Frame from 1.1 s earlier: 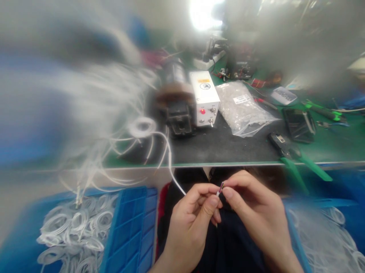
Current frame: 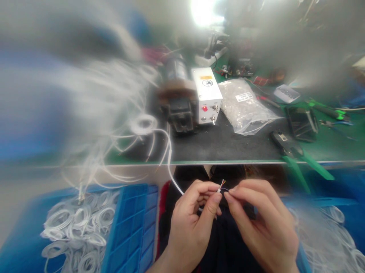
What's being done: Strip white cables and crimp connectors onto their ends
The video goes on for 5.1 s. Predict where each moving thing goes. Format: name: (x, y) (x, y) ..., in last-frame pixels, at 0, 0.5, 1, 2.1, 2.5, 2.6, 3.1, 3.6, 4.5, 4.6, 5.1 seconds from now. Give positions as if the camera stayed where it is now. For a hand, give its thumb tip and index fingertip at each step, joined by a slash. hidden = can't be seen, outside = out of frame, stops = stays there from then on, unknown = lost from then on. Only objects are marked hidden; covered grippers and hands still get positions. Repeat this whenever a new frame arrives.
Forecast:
coiled white cable: (144, 124) (144, 124) (144, 125) (137, 127) stops
left hand: (219, 195)/(222, 191) (218, 195)/(220, 192) (220, 197)/(224, 195) (196, 182)/(198, 184) (195, 183)/(196, 187) (195, 184)/(197, 186) (193, 182)/(195, 184) (193, 183)/(196, 185) (195, 192)/(195, 186) (194, 192)/(194, 187) (192, 186)/(187, 185)
right hand: (233, 195)/(230, 195) (231, 196)/(230, 197) (228, 189)/(227, 195) (202, 204)/(199, 209) (200, 204)/(196, 210) stops

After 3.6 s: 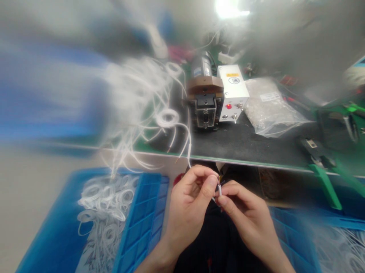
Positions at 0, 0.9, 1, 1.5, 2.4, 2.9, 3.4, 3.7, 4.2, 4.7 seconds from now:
left hand: (214, 176)/(216, 178) (214, 185)/(216, 179) (214, 185)/(215, 179) (212, 178)/(207, 177) (214, 190)/(222, 190) (218, 187)/(219, 182) (223, 190)/(229, 192) (222, 188)/(227, 192) (220, 184)/(224, 190) (222, 189)/(226, 191)
right hand: (219, 197)/(216, 202) (218, 198)/(216, 202) (218, 198)/(216, 202) (218, 196)/(216, 201) (217, 196)/(215, 203) (219, 196)/(216, 200) (236, 189)/(238, 185) (233, 185)/(232, 194) (232, 190)/(231, 198) (234, 189)/(231, 188)

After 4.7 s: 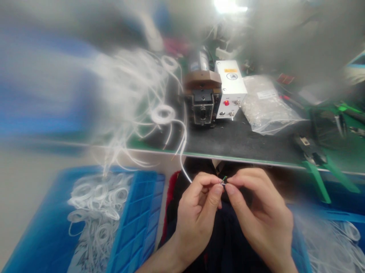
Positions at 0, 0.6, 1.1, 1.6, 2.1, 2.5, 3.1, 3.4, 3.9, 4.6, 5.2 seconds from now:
left hand: (219, 186)/(223, 188) (220, 186)/(225, 189) (221, 186)/(225, 188) (218, 187)/(223, 187) (215, 183)/(218, 189) (213, 180)/(217, 187) (211, 181)/(214, 188) (215, 185)/(219, 191) (216, 186)/(220, 193) (218, 187)/(220, 195) (216, 184)/(219, 189)
right hand: (230, 186)/(228, 185) (228, 182)/(228, 185) (230, 184)/(229, 187) (229, 187)/(226, 188) (226, 182)/(224, 178) (222, 183)/(222, 189) (219, 187)/(219, 193) (223, 182)/(224, 189) (223, 184)/(224, 185) (224, 183)/(225, 190) (223, 185)/(223, 192)

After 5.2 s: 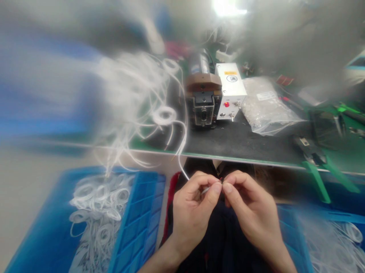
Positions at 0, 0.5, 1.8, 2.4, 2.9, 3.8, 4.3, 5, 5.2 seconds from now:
left hand: (217, 184)/(219, 188) (222, 185)/(222, 191) (221, 185)/(224, 191) (223, 185)/(225, 190) (224, 186)/(227, 191) (226, 184)/(228, 191) (225, 184)/(227, 191) (234, 180)/(234, 187) (235, 179)/(236, 187)
right hand: (223, 185)/(223, 192) (226, 184)/(226, 192) (229, 182)/(229, 192) (230, 178)/(231, 190) (232, 179)/(233, 190) (231, 178)/(232, 188) (231, 183)/(231, 189) (238, 178)/(238, 186) (241, 176)/(239, 185)

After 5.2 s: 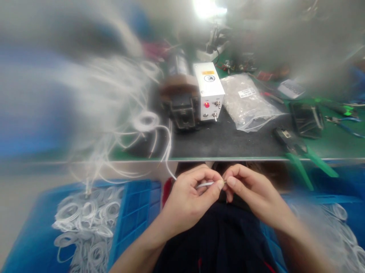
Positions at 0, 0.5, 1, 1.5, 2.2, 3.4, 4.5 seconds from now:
coiled white cable: (146, 121) (147, 121) (147, 121) (147, 121) (148, 121) (164, 117) (156, 121)
green-handled crimping pliers: (297, 152) (297, 152) (297, 152) (297, 152) (297, 152) (311, 158) (263, 164)
left hand: (220, 182)/(222, 189) (226, 183)/(227, 190) (226, 182)/(227, 189) (223, 179)/(226, 184) (232, 181)/(231, 187) (260, 162)/(256, 167) (259, 164)/(260, 171)
right hand: (225, 178)/(225, 187) (228, 179)/(230, 190) (228, 180)/(229, 186) (226, 176)/(227, 184) (234, 177)/(235, 187) (306, 172)/(296, 165) (252, 186)/(251, 184)

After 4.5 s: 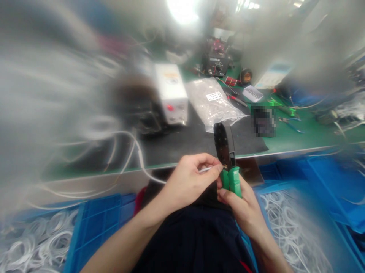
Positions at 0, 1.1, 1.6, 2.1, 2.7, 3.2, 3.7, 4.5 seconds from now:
coiled white cable: (101, 129) (103, 127) (108, 126) (109, 125) (109, 125) (108, 125) (113, 125) (96, 124)
green-handled crimping pliers: (229, 165) (229, 164) (232, 169) (233, 170) (234, 171) (233, 172) (267, 164) (276, 153)
left hand: (223, 166)/(224, 173) (221, 166)/(224, 170) (224, 169)/(226, 176) (223, 170)/(225, 177) (224, 171)/(225, 177) (225, 171)/(225, 177) (237, 169)/(235, 176) (200, 161)/(201, 166)
right hand: (220, 188)/(219, 186) (221, 187)/(219, 182) (223, 193)/(222, 186) (223, 196)/(222, 186) (223, 195)/(223, 186) (224, 193)/(221, 184) (248, 181)/(248, 176) (268, 163)/(282, 159)

